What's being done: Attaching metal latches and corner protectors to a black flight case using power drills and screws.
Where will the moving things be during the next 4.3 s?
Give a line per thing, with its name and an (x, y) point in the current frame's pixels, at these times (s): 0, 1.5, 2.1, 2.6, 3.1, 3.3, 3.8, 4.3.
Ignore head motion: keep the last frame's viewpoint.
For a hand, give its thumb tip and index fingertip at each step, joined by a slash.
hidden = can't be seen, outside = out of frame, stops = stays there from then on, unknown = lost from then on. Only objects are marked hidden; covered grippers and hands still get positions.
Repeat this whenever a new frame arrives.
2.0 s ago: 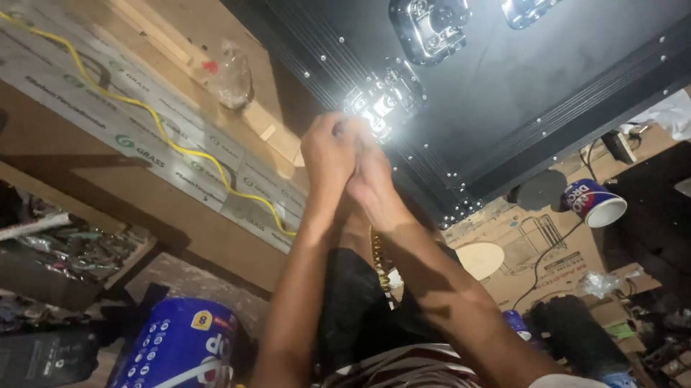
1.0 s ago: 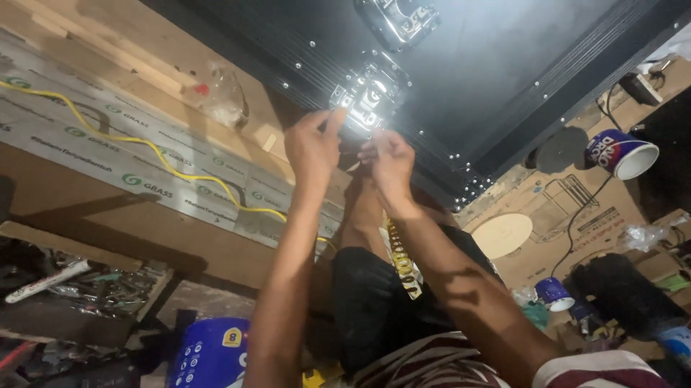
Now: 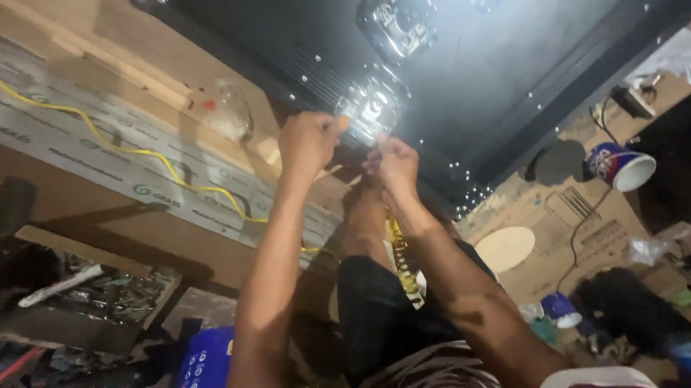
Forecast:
left hand: (338, 133)/(341, 131) (335, 130)/(331, 117) (327, 123)/(306, 130) (339, 105)/(300, 90) (339, 113)/(294, 115) (347, 114)/(288, 119) (345, 163)/(332, 159) (341, 178)/(343, 173)
right hand: (383, 138)/(375, 144) (380, 137)/(370, 147) (379, 133)/(380, 153) (379, 139)/(378, 154) (378, 139)/(381, 144) (384, 138)/(382, 145) (397, 153)/(393, 166) (394, 168)/(393, 173)

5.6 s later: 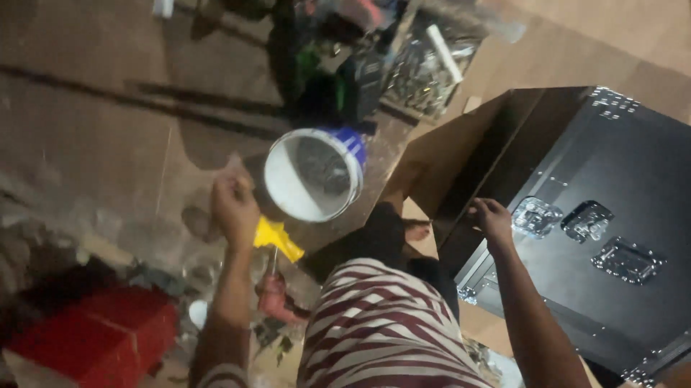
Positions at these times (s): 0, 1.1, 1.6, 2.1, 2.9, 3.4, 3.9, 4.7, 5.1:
red power drill: (276, 300) (288, 328) hidden hidden (620, 362) (659, 242) (651, 225) (655, 217) (653, 213)
left hand: (240, 172)/(235, 170) (276, 283)/(262, 284) unknown
right hand: (476, 199)/(476, 200) (462, 354)/(457, 356) outside outside (527, 338)/(572, 327) (550, 246)/(576, 241) (552, 236)/(569, 232) (557, 224)/(582, 224) (564, 217)/(583, 222)

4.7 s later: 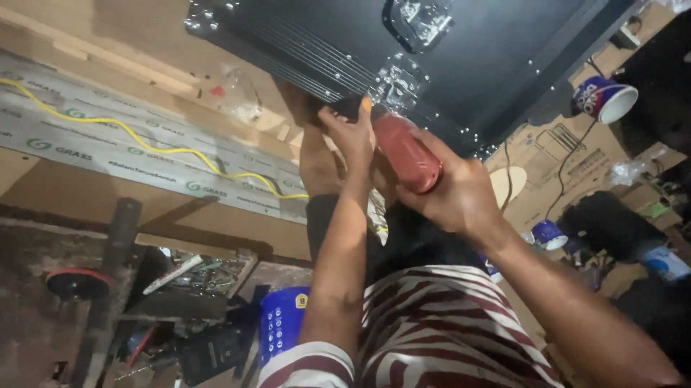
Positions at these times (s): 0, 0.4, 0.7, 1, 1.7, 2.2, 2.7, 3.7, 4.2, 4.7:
red power drill: (406, 151) (400, 148) (442, 189) (457, 185) (457, 180) (450, 177) (443, 178) (421, 189) (423, 186) (407, 158)
left hand: (366, 104)/(333, 106) (363, 103)/(331, 105) (369, 100)/(336, 107) (378, 117)/(327, 107) (397, 124)/(386, 104) (399, 125)/(386, 104) (391, 122)/(381, 102) (361, 137)/(355, 95) (366, 125)/(352, 94) (370, 123)/(359, 97)
right hand: (398, 194)/(411, 132) (390, 186)/(410, 128) (429, 230)/(447, 172) (440, 217)/(461, 169) (441, 215)/(462, 167) (435, 208)/(454, 160) (426, 210)/(446, 161) (411, 220)/(426, 168) (412, 219)/(426, 166) (390, 189)/(406, 141)

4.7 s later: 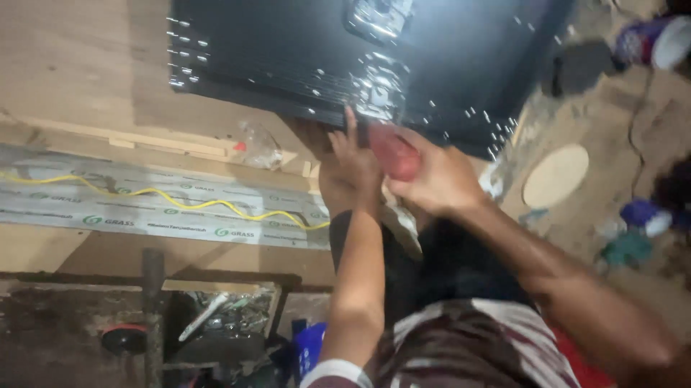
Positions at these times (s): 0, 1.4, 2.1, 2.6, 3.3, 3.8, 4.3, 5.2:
red power drill: (394, 150) (384, 155) (440, 170) (431, 166) (468, 165) outside outside outside
chrome butterfly latch: (379, 18) (379, 18) (379, 18) (379, 18) (379, 18) (379, 18) (382, 13) outside
left hand: (368, 132)/(346, 109) (351, 124)/(332, 127) (377, 127)/(348, 115) (373, 123)/(343, 111) (369, 123)/(339, 111) (348, 106)/(312, 113) (400, 32)/outside outside
right hand: (382, 185)/(390, 134) (376, 197)/(382, 136) (434, 213)/(439, 149) (430, 205)/(434, 146) (461, 212)/(468, 146) outside outside outside

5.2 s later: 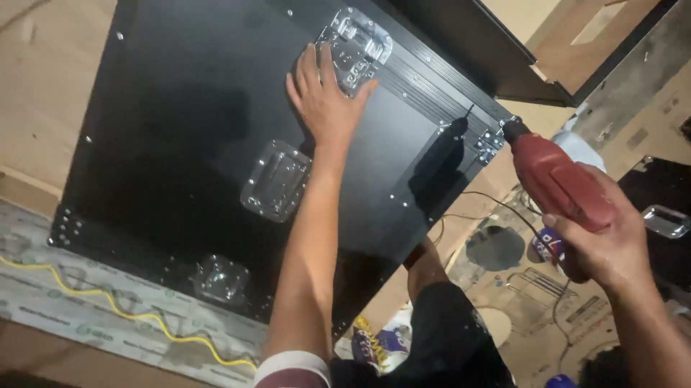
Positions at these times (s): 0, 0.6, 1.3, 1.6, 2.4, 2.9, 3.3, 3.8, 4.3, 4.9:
red power drill: (558, 183) (522, 183) (429, 94) (428, 90) (412, 81) (414, 75) (397, 39) (377, 30) (364, 17) (353, 15)
left hand: (377, 80)/(325, 47) (381, 75)/(332, 45) (377, 76)/(335, 47) (377, 80)/(335, 47) (380, 80)/(338, 48) (378, 75)/(334, 45) (379, 80)/(332, 48) (379, 89)/(340, 57) stops
right hand: (550, 219)/(576, 168) (508, 223)/(546, 170) (425, 144)/(443, 75) (423, 146)/(438, 69) (410, 128)/(428, 67) (407, 119)/(431, 59) (388, 94)/(407, 13) (371, 82)/(395, 3) (361, 67)/outside (353, 64)/outside

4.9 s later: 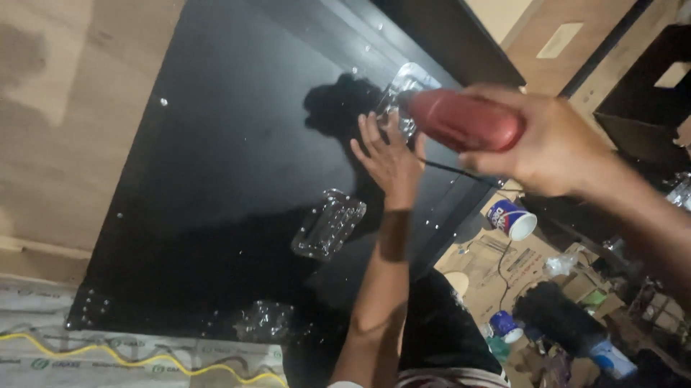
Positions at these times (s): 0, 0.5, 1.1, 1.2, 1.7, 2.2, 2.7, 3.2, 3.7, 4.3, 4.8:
red power drill: (464, 121) (520, 142) (499, 226) (458, 227) (415, 214) (427, 216) stops
chrome butterfly latch: (406, 94) (407, 99) (415, 107) stops
left hand: (419, 132)/(390, 111) (424, 127)/(391, 114) (416, 153)/(386, 126) (411, 172)/(384, 148) outside outside outside outside outside outside outside
right hand: (470, 169)/(466, 91) (519, 199)/(514, 109) (478, 282)/(505, 217) (457, 271)/(465, 224) (428, 239)/(414, 215) (393, 336)/(390, 300) outside/(387, 364) (419, 344)/(423, 314) (456, 317)/(456, 300) (395, 305)/(395, 282) (415, 333)/(410, 306)

